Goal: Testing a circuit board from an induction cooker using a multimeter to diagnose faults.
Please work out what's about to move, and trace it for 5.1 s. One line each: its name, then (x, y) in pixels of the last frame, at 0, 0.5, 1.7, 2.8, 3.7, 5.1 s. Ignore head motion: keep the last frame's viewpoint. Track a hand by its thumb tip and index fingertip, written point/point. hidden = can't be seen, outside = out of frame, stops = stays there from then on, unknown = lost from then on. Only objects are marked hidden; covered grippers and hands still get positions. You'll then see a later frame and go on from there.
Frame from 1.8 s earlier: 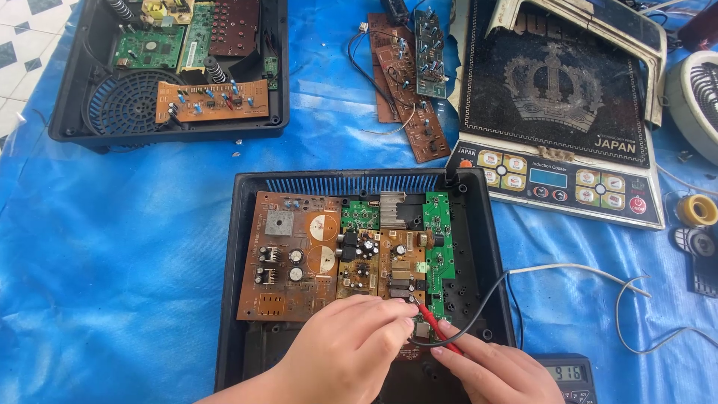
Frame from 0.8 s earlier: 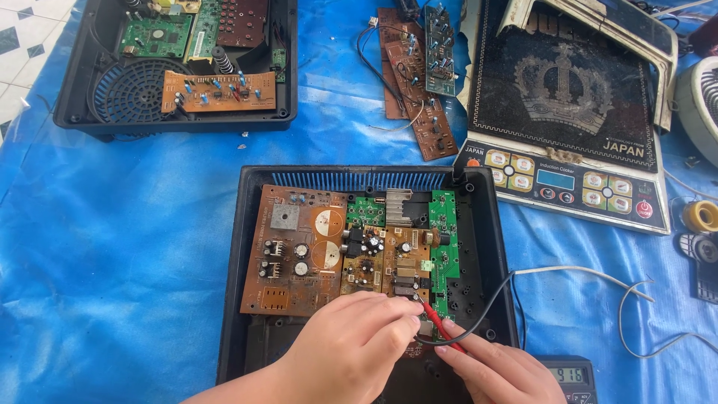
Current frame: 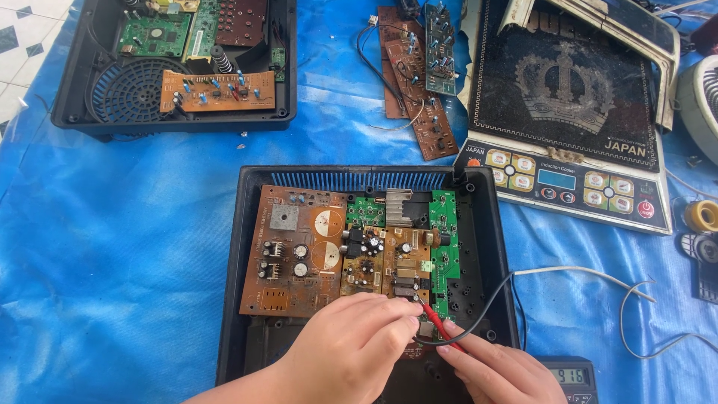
red multimeter probe: (435, 319) (431, 330) (430, 331) (467, 275) (470, 278) (477, 278)
black multimeter probe: (412, 325) (411, 337) (413, 337) (400, 272) (434, 285) (422, 282)
left hand: (413, 354)/(416, 323) (417, 363)/(418, 330) (416, 361)/(415, 336) (407, 284)/(414, 264) (427, 294)/(445, 280) (414, 296)/(431, 277)
right hand: (464, 371)/(440, 348) (462, 382)/(437, 355) (459, 372)/(439, 350) (506, 272)/(480, 272) (491, 284)/(462, 282) (509, 290)/(469, 270)

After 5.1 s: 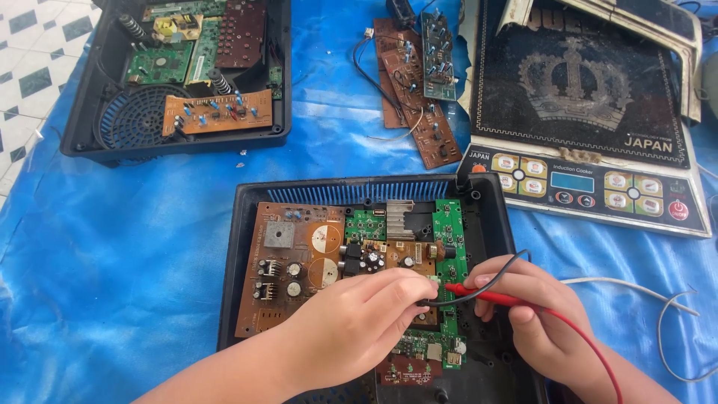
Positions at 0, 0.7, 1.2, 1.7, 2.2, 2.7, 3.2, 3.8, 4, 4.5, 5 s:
red multimeter probe: (485, 295) (488, 278) (459, 275) (456, 282) (457, 282) (455, 279) (453, 272) (456, 270) (461, 275) (454, 279) (455, 281)
left hand: (415, 317)/(431, 296) (412, 318)/(412, 306) (407, 310)/(426, 294) (398, 306)/(426, 290) stops
right hand: (520, 309)/(476, 286) (529, 295)/(492, 269) (494, 302)/(459, 286) (476, 307)/(443, 296) (482, 303)/(447, 302) (486, 297)/(453, 297) (493, 290)/(461, 284) (490, 281)/(465, 278) (498, 292)/(473, 293) (480, 306)/(460, 301) (480, 306)/(456, 296)

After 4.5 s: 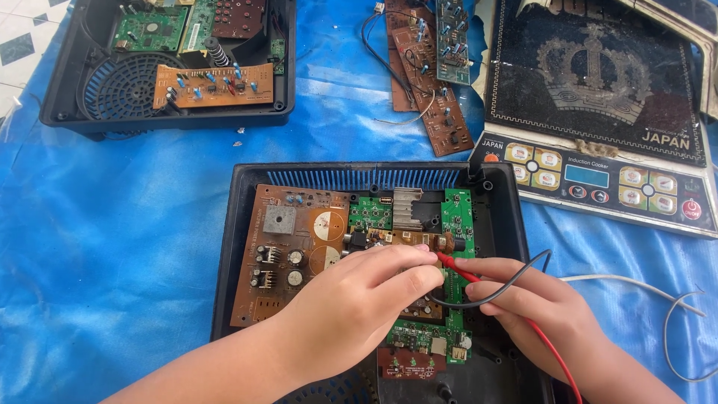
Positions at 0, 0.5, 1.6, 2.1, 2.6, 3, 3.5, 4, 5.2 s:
red multimeter probe: (463, 273) (464, 274) (492, 239) (485, 242) (442, 231) (478, 254) (452, 263) (470, 283) (458, 265)
black multimeter probe: (430, 295) (431, 296) (421, 273) (409, 252) (397, 243) (422, 270) (437, 279) (433, 271) (429, 266)
left hand: (405, 297)/(440, 279) (406, 295)/(439, 278) (403, 277)/(433, 261) (397, 262)/(417, 236) (391, 257)/(406, 233) (411, 282)/(432, 261) (416, 288)/(442, 266) (412, 283)/(437, 259) (412, 277)/(435, 255)
right hand: (490, 301)/(469, 295) (490, 301)/(466, 291) (527, 273)/(497, 258) (528, 278)/(484, 267) (490, 258)/(449, 244) (510, 266)/(470, 247) (478, 298)/(457, 271) (467, 298)/(453, 273) (474, 285)/(469, 271)

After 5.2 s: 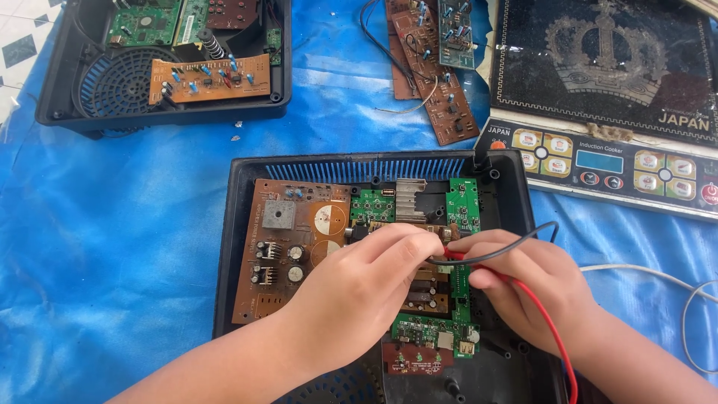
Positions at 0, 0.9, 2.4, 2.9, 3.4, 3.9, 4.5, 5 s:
black multimeter probe: (432, 259) (435, 270) (440, 276) (443, 276) (444, 273) (432, 271) (419, 251) (425, 252)
left hand: (415, 271)/(437, 248) (412, 278)/(440, 254) (411, 280)/(442, 257) (412, 281)/(444, 257) (413, 281)/(443, 260) (405, 269)/(434, 250) (409, 258)/(431, 230) (404, 264)/(434, 232)
right hand: (480, 278)/(475, 264) (472, 285)/(467, 265) (483, 284)/(466, 264) (478, 286)/(465, 266) (489, 273)/(468, 253) (485, 289)/(462, 262) (463, 267)/(454, 247) (463, 269)/(450, 247)

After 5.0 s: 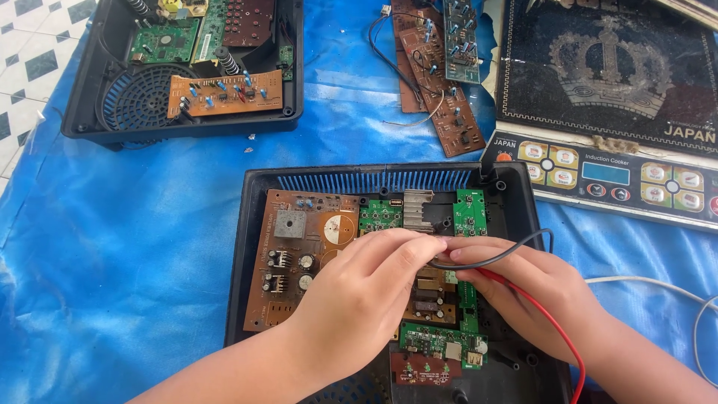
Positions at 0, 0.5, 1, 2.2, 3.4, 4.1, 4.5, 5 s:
red multimeter probe: (471, 266) (478, 271) (460, 259) (456, 257) (487, 296) (486, 291) (487, 290) (480, 282)
black multimeter probe: (432, 263) (433, 267) (434, 272) (440, 283) (447, 293) (450, 291) (452, 293) (439, 275)
left hand: (411, 274)/(441, 243) (413, 275)/(440, 248) (420, 282)/(443, 258) (418, 286)/(448, 264) (428, 289)/(460, 273) (428, 291)/(466, 267) (431, 293)/(466, 268) (433, 286)/(454, 263)
right hand: (470, 279)/(456, 258) (470, 284)/(453, 255) (476, 288)/(471, 280) (474, 285)/(460, 270) (475, 293)/(464, 275) stops

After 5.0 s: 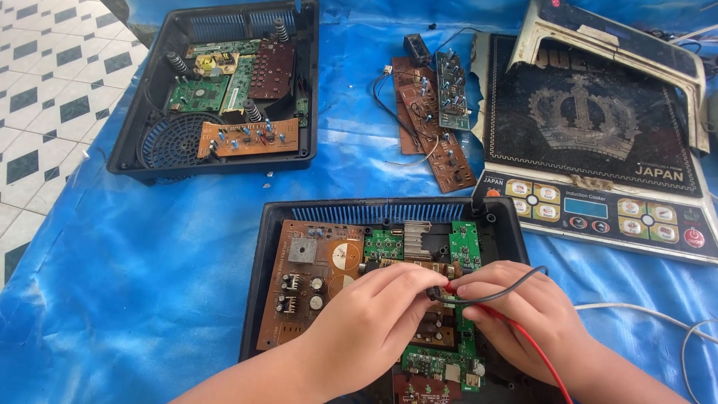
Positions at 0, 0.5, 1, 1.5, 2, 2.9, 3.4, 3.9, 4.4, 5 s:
red multimeter probe: (471, 301) (466, 295) (462, 298) (470, 303) (469, 300) (458, 278) (458, 281) (470, 288) (465, 298) (463, 294)
black multimeter probe: (433, 293) (429, 285) (425, 286) (423, 284) (412, 277) (409, 276) (415, 282) (418, 280) (424, 284) (414, 282)
left hand: (428, 303)/(446, 282) (423, 298)/(440, 270) (422, 295)/(438, 272) (423, 295)/(435, 273) (419, 291)/(425, 274) (409, 293)/(415, 261) (413, 297)/(420, 269) (414, 297)/(424, 268) (419, 299)/(429, 273) (419, 298)/(422, 273)
right hand: (470, 309)/(461, 293) (479, 313)/(468, 292) (479, 318)/(466, 296) (487, 322)/(467, 290) (476, 315)/(457, 285) (471, 290)/(451, 281) (473, 292)/(452, 271) (481, 296)/(461, 277) (473, 309)/(455, 285) (473, 304)/(456, 282)

